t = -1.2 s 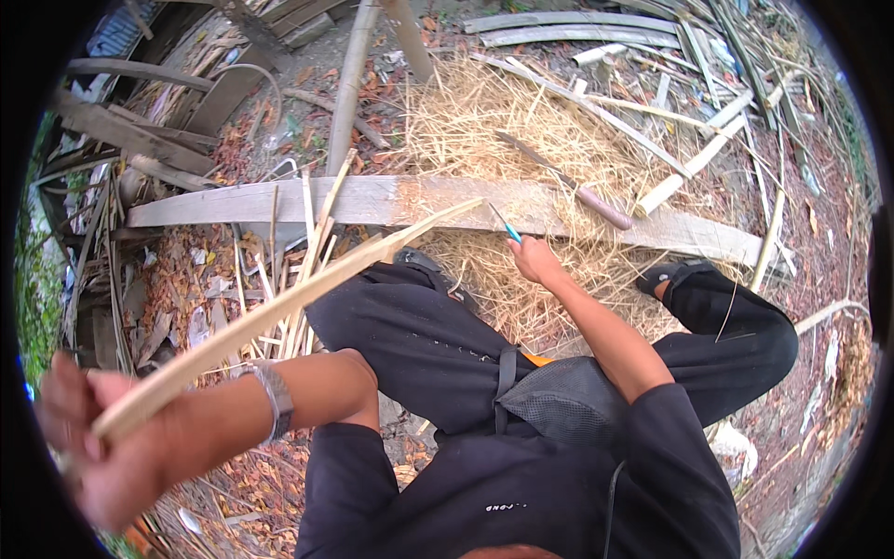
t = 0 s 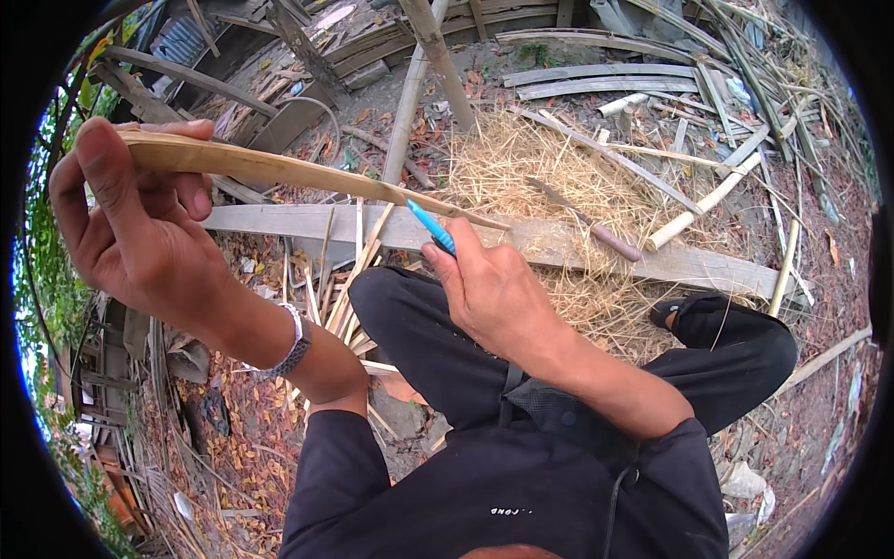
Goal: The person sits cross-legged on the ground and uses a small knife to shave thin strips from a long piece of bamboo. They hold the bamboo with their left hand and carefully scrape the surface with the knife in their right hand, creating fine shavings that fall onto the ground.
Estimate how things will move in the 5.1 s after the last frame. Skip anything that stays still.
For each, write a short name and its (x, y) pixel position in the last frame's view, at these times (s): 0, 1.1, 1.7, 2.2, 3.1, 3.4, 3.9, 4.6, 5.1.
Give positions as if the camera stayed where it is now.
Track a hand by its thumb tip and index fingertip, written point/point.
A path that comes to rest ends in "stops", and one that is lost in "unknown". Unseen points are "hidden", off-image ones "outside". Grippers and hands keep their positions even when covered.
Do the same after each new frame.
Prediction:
long bamboo strip: (300, 173) (311, 186) (333, 174) (325, 192) (334, 247) (334, 267) (333, 253) (340, 243) (331, 251)
small blue-handled knife: (423, 219) (477, 231) (496, 189) (527, 276) (512, 214) (512, 228) (481, 273) (490, 234) (510, 234)
left hand: (98, 141)/(124, 147) (71, 199)/(124, 139) (62, 150)/(144, 107) (71, 214)/(109, 133) (59, 350)/(81, 247) (61, 386)/(98, 316) (64, 325)/(83, 266) (55, 318)/(82, 233) (52, 339)/(88, 254)
right hand: (459, 260)/(472, 261) (491, 233)/(507, 243) (503, 234)/(515, 242) (525, 277)/(539, 300) (529, 259)/(528, 280) (524, 261)/(527, 286) (503, 301)/(520, 315) (516, 261)/(516, 286) (516, 262)/(522, 288)

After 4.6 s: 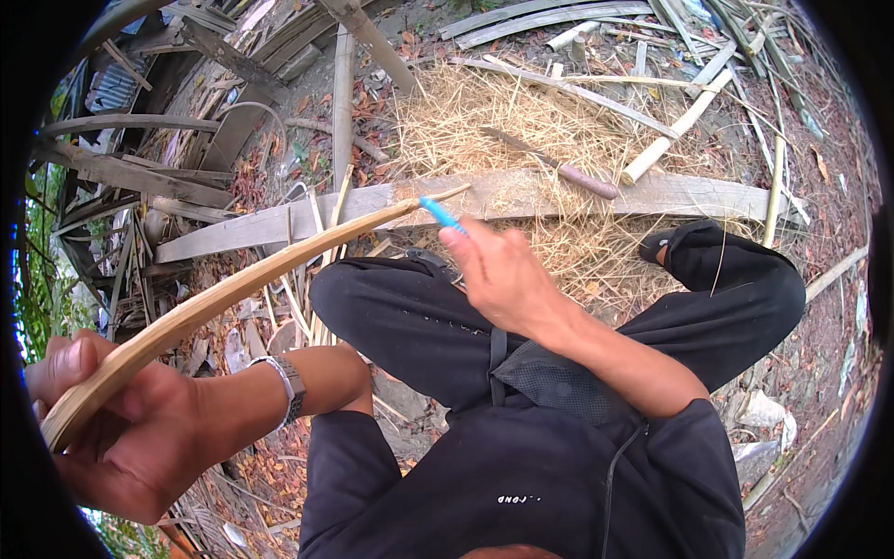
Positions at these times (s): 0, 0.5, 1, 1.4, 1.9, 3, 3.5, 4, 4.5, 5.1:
long bamboo strip: (249, 279) (236, 297) (218, 319) (182, 334) (198, 321) (246, 331) (247, 341) (219, 340) (231, 342) (257, 299)
small blue-handled knife: (432, 208) (456, 202) (425, 227) (426, 217) (430, 192) (423, 234) (420, 230) (397, 227) (458, 236) (439, 216)
right hand: (465, 234)/(476, 259) (467, 234)/(483, 258) (444, 234)/(467, 255) (442, 225)/(467, 242) (460, 223)/(471, 245) (451, 262)/(469, 275) (440, 256)/(463, 304) (440, 274)/(466, 290) (464, 257)/(486, 273) (464, 228)/(475, 251)

